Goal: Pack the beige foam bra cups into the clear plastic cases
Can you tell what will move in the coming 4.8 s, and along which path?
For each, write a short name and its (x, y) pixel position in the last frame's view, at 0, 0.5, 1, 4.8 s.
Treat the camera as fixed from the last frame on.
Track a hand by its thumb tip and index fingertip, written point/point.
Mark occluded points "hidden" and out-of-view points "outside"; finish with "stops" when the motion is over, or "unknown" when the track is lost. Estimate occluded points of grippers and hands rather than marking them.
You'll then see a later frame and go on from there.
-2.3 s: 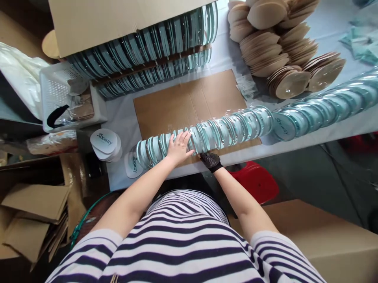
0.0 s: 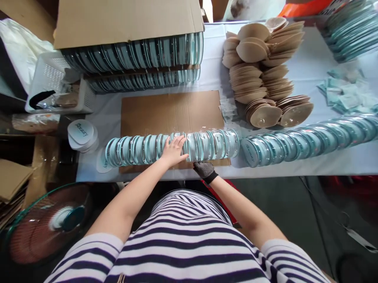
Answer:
left hand: (187, 154)/(186, 139) (198, 155)/(198, 138) (201, 153)/(199, 137) (227, 148)/(227, 134)
right hand: (195, 165)/(194, 163) (206, 143)/(206, 139) (205, 152)/(204, 150) (226, 161)/(223, 161)

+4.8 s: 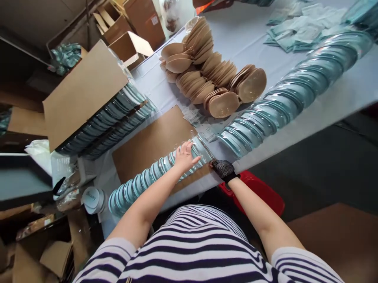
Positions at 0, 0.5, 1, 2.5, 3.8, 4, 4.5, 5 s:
stack of white oval label cards: (91, 197) (91, 197) (91, 197) (72, 228) (152, 163) (167, 151) (189, 131) (191, 132)
white oval label card: hidden hidden hidden hidden hidden (191, 139) (211, 159) hidden
left hand: (199, 156)/(193, 143) (149, 198)/(141, 190) (95, 210)/(88, 208) (54, 241)/(72, 230) (151, 168)/(156, 165) (165, 156)/(167, 154) (186, 136)/(186, 131) (187, 135)/(188, 132)
right hand: (212, 164)/(212, 165) (184, 196)/(186, 199) (84, 195)/(91, 187) (64, 228)/(80, 219) (160, 172)/(159, 164) (199, 152)/(199, 154) (221, 170)/(220, 168) (210, 158)/(211, 158)

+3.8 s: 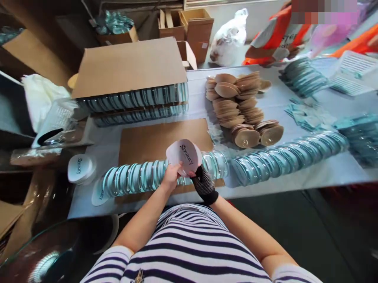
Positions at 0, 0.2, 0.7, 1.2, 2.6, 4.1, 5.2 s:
stack of white oval label cards: (182, 157) (198, 153) (218, 145) (219, 146) (208, 144) (210, 149) (195, 150)
white oval label card: hidden (225, 153) (225, 177) hidden hidden hidden hidden
left hand: (184, 161)/(184, 160) (199, 156)/(197, 155) (215, 148)/(216, 143) (217, 148)/(217, 145) (208, 148)/(208, 146) (209, 151)/(210, 148) (193, 152)/(194, 148)
right hand: (192, 169)/(190, 162) (231, 167)/(225, 168) (232, 190)/(229, 188) (225, 175)/(224, 177) (237, 174)/(237, 172) (214, 171)/(212, 172) unknown

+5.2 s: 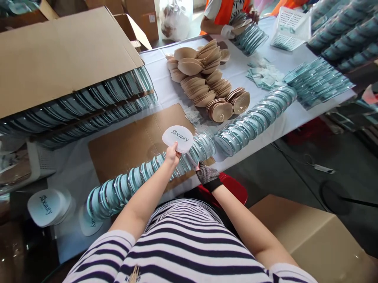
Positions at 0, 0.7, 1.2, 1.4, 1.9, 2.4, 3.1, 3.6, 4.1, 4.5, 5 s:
stack of white oval label cards: (178, 138) (180, 138) (176, 145) (170, 145) (168, 141) (169, 143) (160, 152) (152, 147) (153, 148) (154, 149) (155, 151)
white oval label card: hidden hidden (182, 143) (185, 144) (182, 165) hidden hidden hidden hidden hidden hidden
white oval label card: hidden hidden hidden hidden hidden hidden (167, 152) (178, 185) (170, 169) hidden hidden
left hand: (177, 141)/(176, 137) (180, 141)/(179, 138) (179, 148)/(179, 146) (174, 147)/(174, 145) (167, 146)/(167, 141) (167, 147)/(167, 142) (165, 155)/(166, 152) (150, 150)/(152, 146) (151, 151)/(152, 147) (152, 152)/(153, 148) (152, 153)/(154, 150)

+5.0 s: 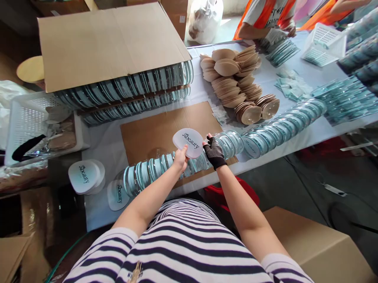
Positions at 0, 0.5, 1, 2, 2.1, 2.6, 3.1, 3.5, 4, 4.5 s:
stack of white oval label cards: (188, 142) (177, 139) (175, 141) (175, 142) (177, 142) (167, 146) (164, 145) (165, 146) (165, 148) (153, 148)
white oval label card: hidden (204, 159) (193, 177) hidden hidden hidden hidden hidden hidden hidden
white oval label card: hidden hidden hidden hidden hidden (188, 154) (176, 170) hidden hidden hidden
left hand: (186, 144)/(186, 142) (177, 144)/(178, 141) (174, 143)/(175, 141) (175, 143)/(176, 142) (176, 144)/(177, 143) (169, 148)/(170, 147) (163, 146)/(164, 144) (163, 147)/(164, 145) (164, 149)/(165, 148) (148, 149)/(151, 149)
right hand: (202, 146)/(202, 142) (208, 166)/(207, 162) (198, 184)/(197, 179) (186, 168)/(185, 169) (192, 157)/(191, 156) (191, 166)/(191, 160) (177, 179)/(180, 177) (176, 177)/(176, 176) (179, 155)/(181, 149) (175, 179)/(176, 170)

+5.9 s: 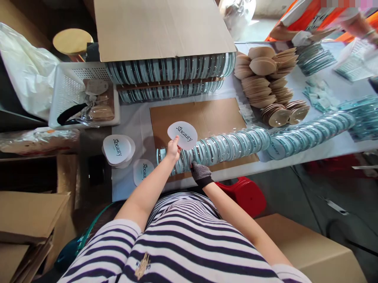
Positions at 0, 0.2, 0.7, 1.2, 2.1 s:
stack of white oval label cards: (182, 134) (181, 135) (182, 135) (188, 141) (167, 137)
white oval label card: hidden hidden hidden (185, 145) (179, 160)
left hand: (177, 134)/(179, 135) (178, 134)/(179, 136) (178, 135)/(179, 138) (182, 143)/(184, 144) (163, 136)/(165, 136)
right hand: (193, 167)/(192, 167) (192, 168)/(191, 170) (190, 164)/(188, 166) (191, 150)/(191, 141) (184, 169)/(183, 171)

